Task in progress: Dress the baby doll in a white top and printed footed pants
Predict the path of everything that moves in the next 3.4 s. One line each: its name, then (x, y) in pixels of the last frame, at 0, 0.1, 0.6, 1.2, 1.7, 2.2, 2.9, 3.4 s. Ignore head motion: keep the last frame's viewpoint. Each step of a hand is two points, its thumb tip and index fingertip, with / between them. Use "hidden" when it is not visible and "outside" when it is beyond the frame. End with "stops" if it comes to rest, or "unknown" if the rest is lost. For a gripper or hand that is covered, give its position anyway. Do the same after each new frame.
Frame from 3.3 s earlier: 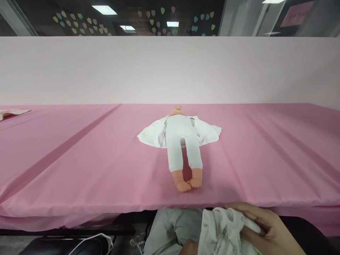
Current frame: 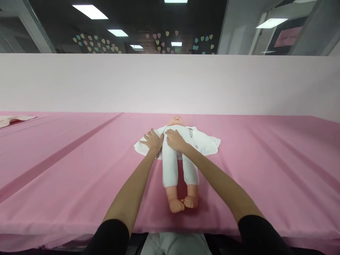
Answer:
left hand: (162, 135)/(153, 131) (159, 137)/(152, 133) (150, 144)/(144, 139) (147, 143)/(144, 135) (147, 145)/(149, 137) (147, 145)/(148, 139) (160, 145)/(158, 137) (166, 141)/(171, 145)
right hand: (170, 135)/(168, 134) (164, 136)/(164, 135) (158, 141)/(158, 132) (153, 138)/(152, 136) (155, 139)/(152, 135) (156, 137)/(152, 134) (153, 139)/(151, 134) (177, 128)/(182, 127)

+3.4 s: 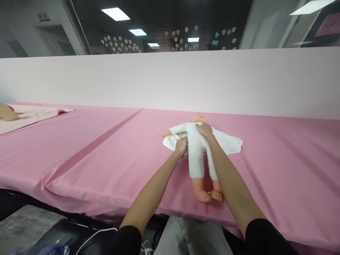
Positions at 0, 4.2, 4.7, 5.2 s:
baby doll: (199, 142) hidden hidden (154, 129)
white baby top: (223, 143) (210, 143) (206, 143) (206, 143)
left hand: (187, 137)/(191, 141) (174, 135)/(182, 132) (168, 135)/(179, 132) (188, 138)/(190, 139)

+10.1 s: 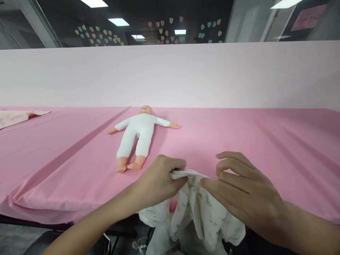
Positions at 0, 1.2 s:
white baby top: (197, 207) (159, 224)
left hand: (181, 173)/(170, 179) (157, 210)/(158, 216)
right hand: (215, 182)/(213, 194) (174, 234)/(189, 222)

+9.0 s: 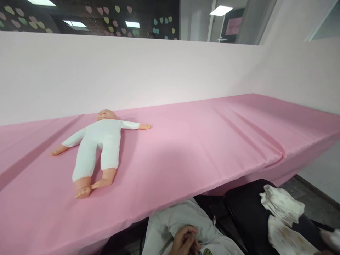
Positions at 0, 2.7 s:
folded printed baby garment: (288, 239) (225, 136)

